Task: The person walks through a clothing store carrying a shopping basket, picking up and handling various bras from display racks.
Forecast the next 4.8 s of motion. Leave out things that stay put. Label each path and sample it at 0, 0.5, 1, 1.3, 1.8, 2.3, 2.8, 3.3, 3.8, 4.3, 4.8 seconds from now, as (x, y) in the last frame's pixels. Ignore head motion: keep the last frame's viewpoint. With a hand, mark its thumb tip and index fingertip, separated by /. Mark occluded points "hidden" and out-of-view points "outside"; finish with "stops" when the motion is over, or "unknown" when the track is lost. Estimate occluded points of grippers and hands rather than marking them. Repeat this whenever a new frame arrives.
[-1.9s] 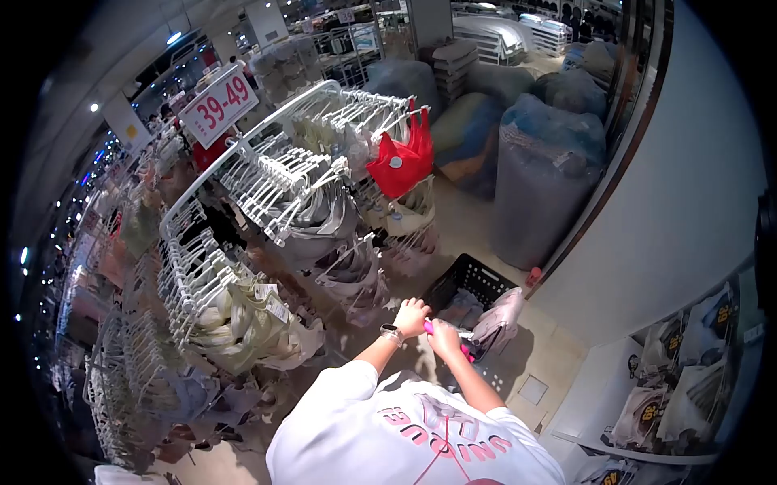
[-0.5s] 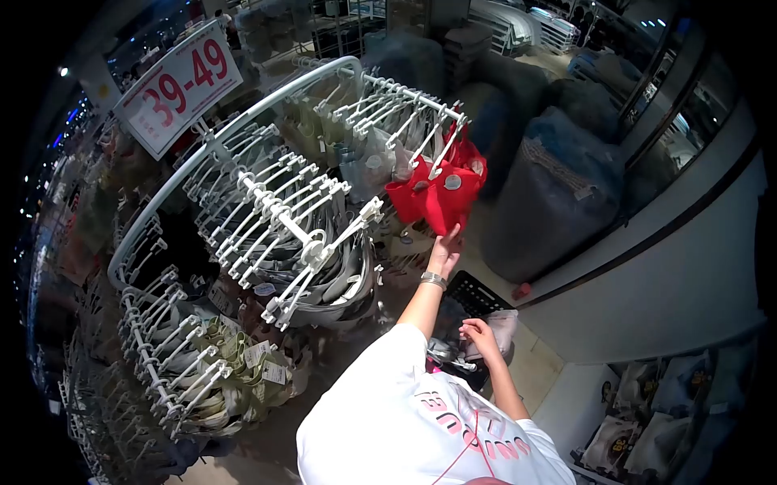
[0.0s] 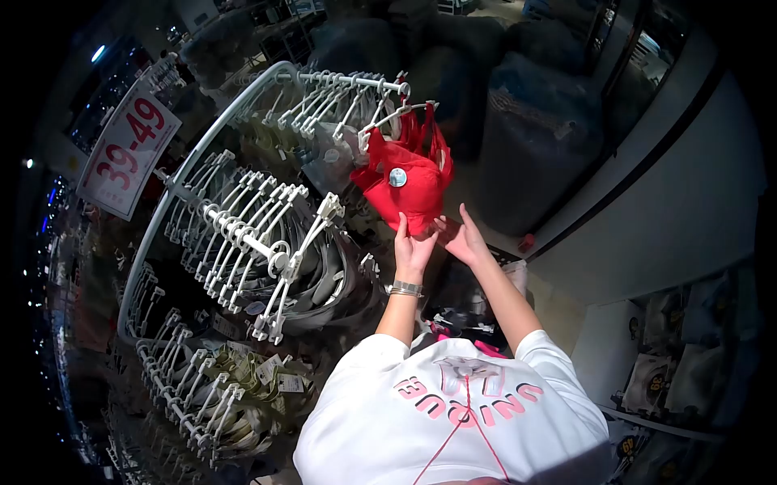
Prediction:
black shopping basket with pink handle: (467, 297) (467, 297) (467, 297) (467, 297) (467, 297) (467, 297) (477, 283) (493, 288) (489, 319) (490, 377) (504, 451)
red bra: (404, 186) (410, 179) (420, 174) (417, 173) (420, 175) (418, 175) (399, 166) stops
left hand: (400, 214)/(415, 205) (388, 205)/(408, 189) (406, 184)/(412, 176) (398, 184)/(401, 178) (377, 202)/(386, 200) (396, 218)/(402, 214) (481, 345)/(480, 330) (485, 329)/(484, 322) (509, 361)/(504, 360) (524, 397)/(517, 397) (499, 462)/(495, 458)
right hand: (464, 204)/(439, 211) (448, 176)/(439, 168) (451, 175)/(451, 166) (476, 171)/(465, 160) (480, 174)/(475, 165) (490, 189)/(468, 185) (496, 324)/(494, 328) (497, 316)/(499, 323) (521, 340)/(523, 340) (536, 375)/(537, 372) (508, 467)/(514, 459)

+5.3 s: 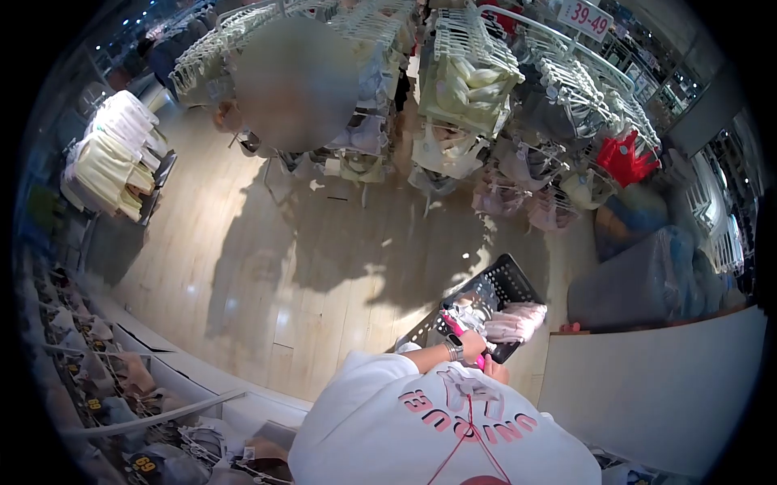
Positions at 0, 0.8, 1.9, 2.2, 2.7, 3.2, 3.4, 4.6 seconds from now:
black shopping basket with pink handle: (494, 310) (475, 293) (386, 299) (392, 289) (402, 289) (398, 290) (388, 291) (273, 305)
left hand: (469, 357)/(470, 353) (451, 362)/(446, 355) (426, 349)/(415, 350) (449, 311)/(442, 316) (449, 293)/(442, 301) (447, 283)/(431, 294) (437, 284)/(422, 296) (299, 299)/(295, 306)
right hand: (487, 357)/(485, 367) (465, 355)/(474, 362) (425, 334)/(436, 331) (454, 289)/(457, 275) (534, 338)/(535, 338) (512, 307)/(514, 310) (501, 301)/(503, 302) (461, 263)/(463, 261)

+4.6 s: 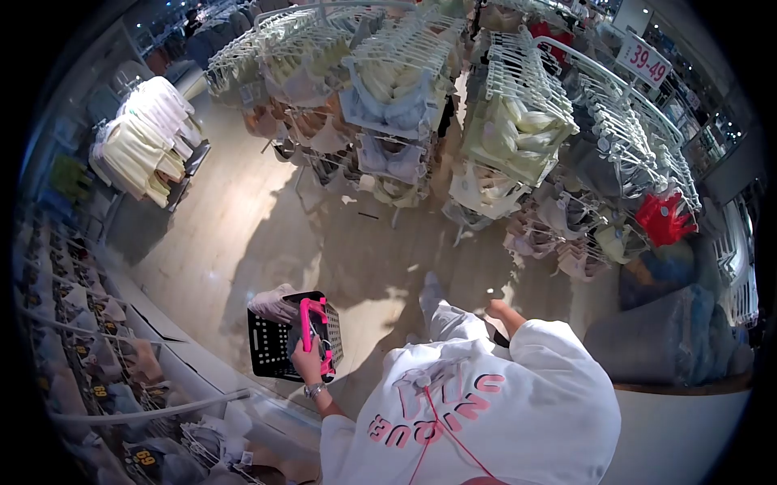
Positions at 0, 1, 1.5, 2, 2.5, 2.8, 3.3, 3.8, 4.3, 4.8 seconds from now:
black shopping basket with pink handle: (289, 337) (333, 249) (302, 222) stops
cream white bra: (483, 192) (489, 198) (469, 203) (465, 207) (464, 210) (462, 210) (462, 213) (460, 205) (467, 201) (466, 207)
left hand: (316, 336)/(310, 341) (313, 295)/(292, 299) (406, 210)/(404, 210) (454, 217)/(457, 218) (444, 223)/(445, 225) (444, 220)/(445, 222) (444, 220)/(444, 224) (454, 206)/(457, 208) (460, 194)/(465, 200) (457, 194)/(461, 198)
right hand: (484, 311)/(486, 308) (467, 198)/(475, 185) (465, 208)/(469, 199) (465, 207)/(465, 206) (465, 204)/(466, 200) (462, 208)/(463, 204) (462, 209)/(466, 202) (468, 197)/(471, 197) (496, 214)/(503, 223) (494, 231)/(485, 236)

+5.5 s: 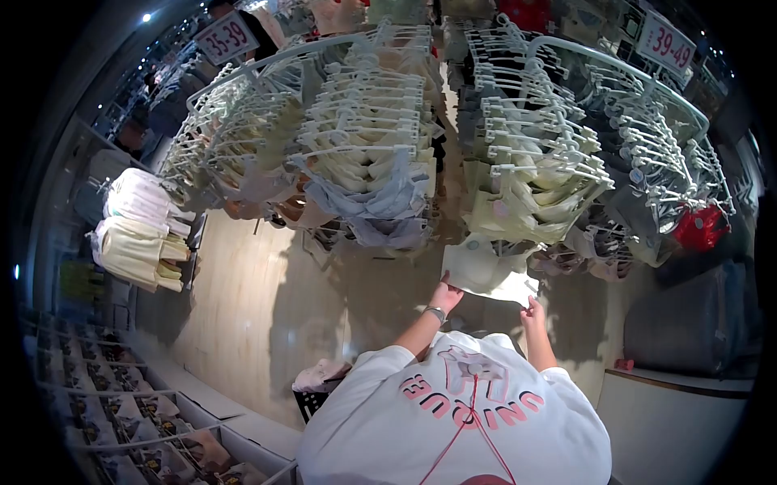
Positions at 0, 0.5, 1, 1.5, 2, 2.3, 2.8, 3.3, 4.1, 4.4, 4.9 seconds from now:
black shopping basket with pink handle: (318, 395) (318, 395) (318, 395) (318, 395) (318, 395) (318, 395) (318, 395) (310, 427) (325, 425) (325, 417) (310, 405)
cream white bra: (489, 270) (484, 277) (481, 278) (478, 283) (480, 281) (477, 282) (504, 274) (455, 261) stops
light blue bra: (364, 196) (364, 196) (364, 196) (364, 196) (364, 196) (364, 196) (364, 196) (364, 196) (363, 199) (363, 200) (352, 209)
left hand: (446, 270)/(452, 269) (449, 282)/(454, 284) (449, 283)/(455, 280) (446, 285)/(448, 284) (444, 289)/(447, 285) (446, 289)/(446, 288) (383, 296)/(387, 294) (340, 404)/(336, 413) (376, 403)/(377, 410) (376, 404)/(376, 411) (365, 411)/(366, 419)
right hand: (529, 294)/(531, 299) (528, 295)/(529, 299) (520, 301)/(522, 302) (524, 299)/(524, 300) (525, 298)/(527, 299) (526, 297)/(526, 298) (522, 304)/(522, 304) (485, 278)/(484, 281) (393, 214)/(417, 180) (382, 215)/(413, 178) (377, 222)/(368, 201)

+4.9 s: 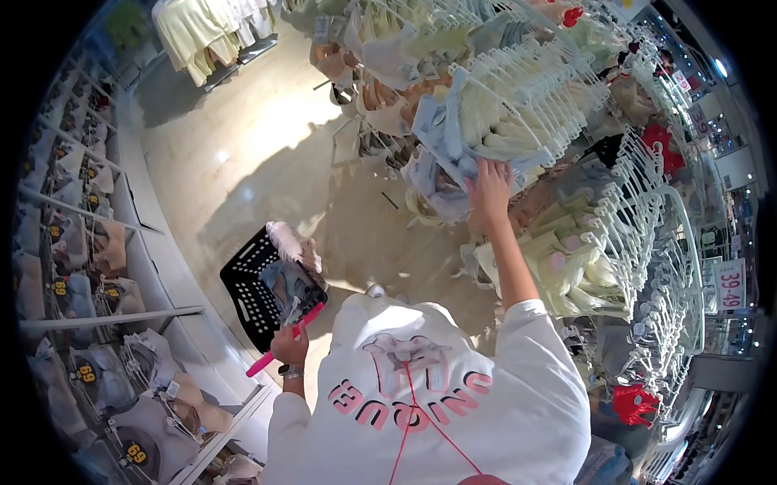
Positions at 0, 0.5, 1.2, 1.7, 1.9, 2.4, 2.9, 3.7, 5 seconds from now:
black shopping basket with pink handle: (273, 287) (263, 252) (268, 199) (282, 179) (284, 176) (285, 171) (290, 177) (292, 190) (289, 191)
light blue bra: (463, 152) (462, 180) (445, 172) (465, 155) (464, 145) (467, 137) (471, 147) stops
left hand: (301, 323)/(295, 331) (263, 296)/(260, 309) (243, 231)/(242, 240) (251, 206)/(251, 217) (255, 202)/(253, 212) (258, 195)/(257, 205) (260, 194)/(258, 203) (265, 202)/(263, 212) (430, 239)/(431, 233)
right hand: (468, 180)/(480, 159) (465, 177)/(465, 162) (460, 178)/(456, 169) (474, 177)/(475, 162) (470, 175)/(475, 153) (466, 165)/(468, 144) (498, 181)/(495, 178) (526, 208)/(539, 207) (439, 243)/(443, 239)

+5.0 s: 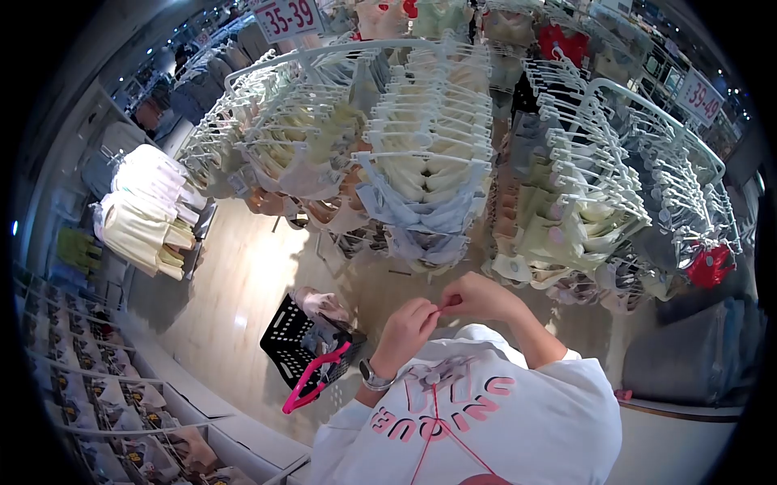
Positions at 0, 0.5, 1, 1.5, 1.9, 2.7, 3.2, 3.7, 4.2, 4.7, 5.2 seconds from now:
left hand: (436, 316)/(433, 311) (436, 319)/(435, 313) (435, 326)/(435, 319) (432, 322)/(432, 316) (428, 313)/(429, 306) (425, 319)/(428, 312) (421, 320)/(426, 309) (426, 319)/(428, 311) (445, 338)/(444, 344) (448, 363)/(449, 371) (448, 379)/(446, 384)
right hand: (445, 313)/(447, 306) (446, 316)/(446, 311) (445, 322)/(449, 316) (442, 317)/(446, 314) (438, 308)/(443, 305) (436, 319)/(437, 317) (438, 320)/(436, 318) (439, 323)/(439, 320) (446, 341)/(450, 331) (449, 367)/(450, 360) (475, 359)/(477, 355)

